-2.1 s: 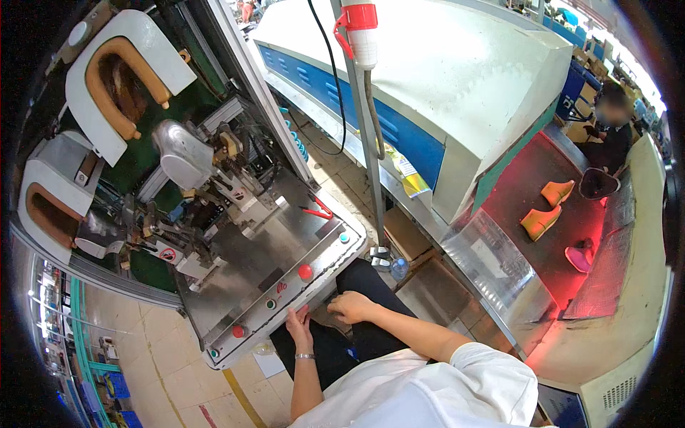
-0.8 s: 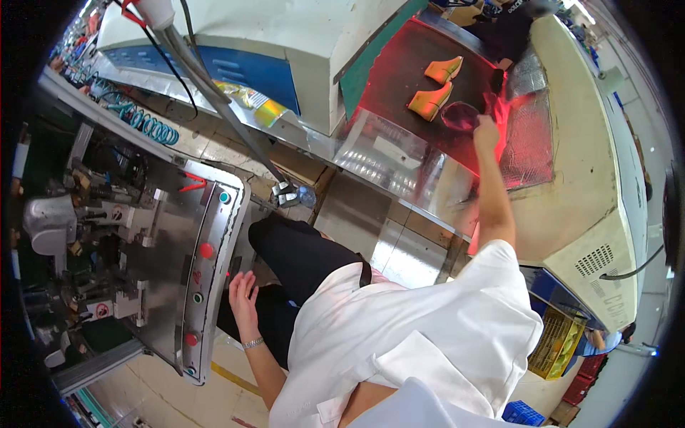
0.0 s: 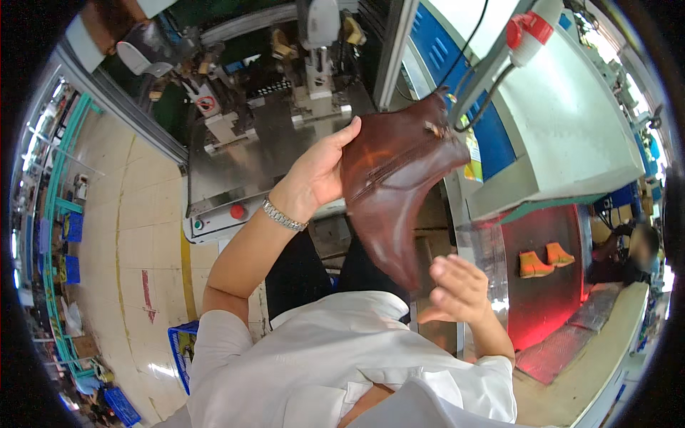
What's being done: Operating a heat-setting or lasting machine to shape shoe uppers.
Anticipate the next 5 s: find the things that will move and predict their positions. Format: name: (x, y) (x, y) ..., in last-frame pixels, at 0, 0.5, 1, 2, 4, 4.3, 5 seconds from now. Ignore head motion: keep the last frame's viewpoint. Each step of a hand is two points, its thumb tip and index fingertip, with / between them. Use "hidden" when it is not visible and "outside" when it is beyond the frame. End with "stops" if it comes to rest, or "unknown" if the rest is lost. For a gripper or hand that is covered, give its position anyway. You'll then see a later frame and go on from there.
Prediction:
brown leather boot upper: (394, 177) (356, 179) (312, 196) (316, 9) outside outside (317, 9)
left hand: (358, 120)/(388, 131) (356, 149)/(362, 156) (314, 174)/(297, 178) (331, 54)/(332, 20) (341, 111)/(348, 69) (337, 109)/(345, 66) (339, 114)/(346, 72)
right hand: (431, 309)/(445, 279) (388, 116)/(358, 109) (362, 153)/(365, 153) (369, 79)/(333, 72) unknown

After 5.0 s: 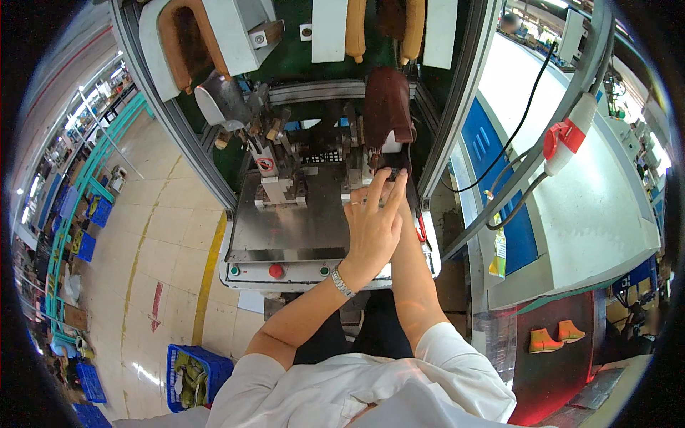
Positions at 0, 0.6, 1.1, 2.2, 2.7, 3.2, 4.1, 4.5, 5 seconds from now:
left hand: (390, 211)/(403, 177) (381, 270)/(387, 252) (373, 333)/(380, 328) (382, 162)/(384, 145) (388, 170)/(391, 157) (374, 319)/(373, 323) (360, 308)/(357, 307) (359, 316)/(356, 316) (361, 313)/(358, 318)
right hand: (391, 157)/(381, 159) (431, 243)/(442, 237) (422, 258)/(445, 246) (436, 252)/(441, 254) (433, 251)/(440, 252) (433, 253)/(439, 255) (507, 388)/(514, 387) (509, 393)/(514, 392) (555, 386)/(559, 380)

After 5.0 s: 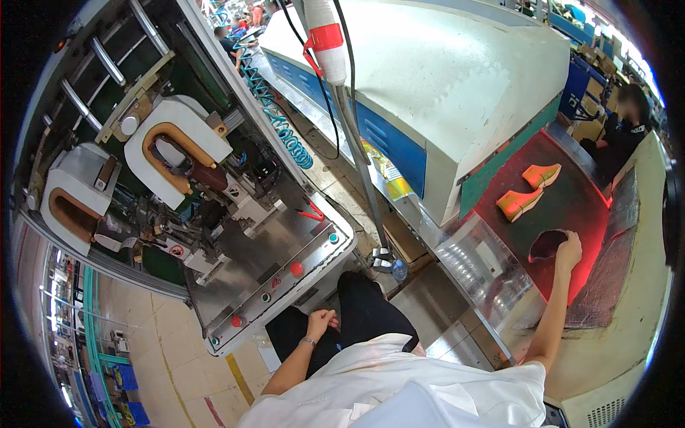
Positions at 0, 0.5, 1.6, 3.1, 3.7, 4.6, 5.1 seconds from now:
brown leather boot upper: (548, 246) (333, 218) (283, 235) stops
left hand: (333, 311)/(335, 317) (320, 303)/(326, 305) (316, 308)/(322, 306) outside outside outside (192, 300)/(216, 286)
right hand: (568, 241)/(568, 232) (389, 210)/(368, 193) (345, 223)/(349, 221) (342, 219)/(349, 222) (344, 219)/(351, 222) (357, 215)/(363, 216) (326, 178)/(325, 176)

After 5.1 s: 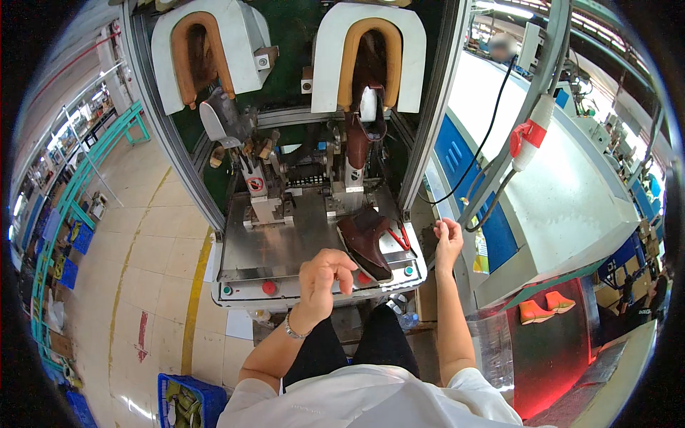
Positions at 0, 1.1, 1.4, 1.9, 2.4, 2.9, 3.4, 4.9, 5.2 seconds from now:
brown leather boot upper: (363, 126) (381, 224) (422, 265) (487, 372) (575, 338) (565, 327) stops
brown leather boot upper: (365, 242) (365, 242) (365, 242) (365, 242) (365, 242) (365, 242) (363, 242) (379, 147) (369, 139)
left hand: (324, 268)/(350, 266) (415, 260)/(381, 229) (405, 273)/(411, 257) (422, 355)/(421, 356) (393, 319)/(398, 316) (369, 306)/(372, 300) (348, 229)/(350, 232) (370, 167)/(373, 147) (382, 194)/(389, 165)
right hand: (444, 223)/(443, 221) (403, 234)/(396, 208) (498, 295)/(507, 269) (489, 363)/(487, 364) (560, 339)/(557, 345) (430, 263)/(424, 259) (401, 276)/(403, 267) (386, 192)/(369, 192) (381, 193)/(362, 187)

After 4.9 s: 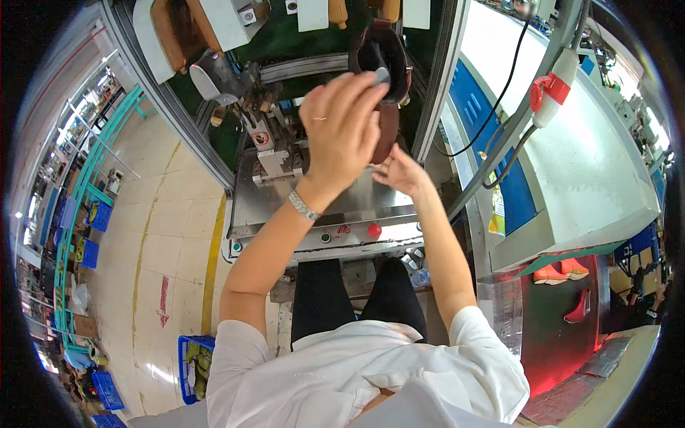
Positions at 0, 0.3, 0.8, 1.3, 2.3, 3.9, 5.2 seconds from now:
brown leather boot upper: (383, 91) (372, 84) (365, 77) (368, 73) (369, 75) stops
left hand: (365, 108)/(366, 86) (380, 137)/(386, 105) (376, 155)/(384, 122) (370, 155)/(383, 122) (379, 163)/(384, 131) (367, 300)/(371, 296) (362, 311)/(361, 310)
right hand: (392, 138)/(375, 137) (387, 139)/(367, 132) (376, 122)/(358, 124) (374, 126)/(363, 121) (376, 128)/(366, 126) (433, 213)/(439, 214) (449, 216)/(445, 225)

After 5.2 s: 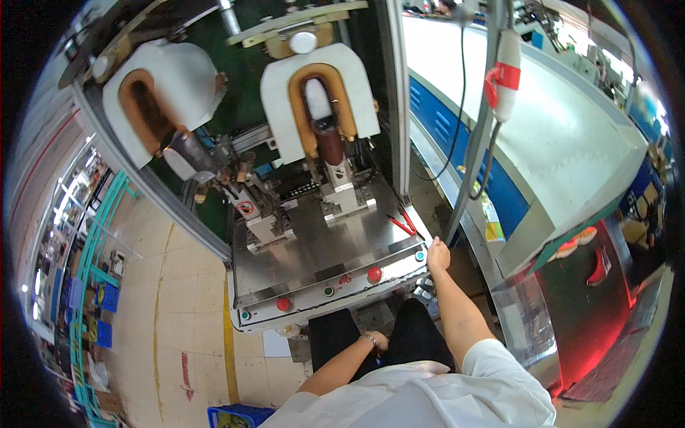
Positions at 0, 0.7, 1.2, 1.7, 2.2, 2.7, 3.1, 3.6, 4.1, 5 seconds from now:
right hand: (436, 238)/(435, 248) (418, 236)/(416, 248) stops

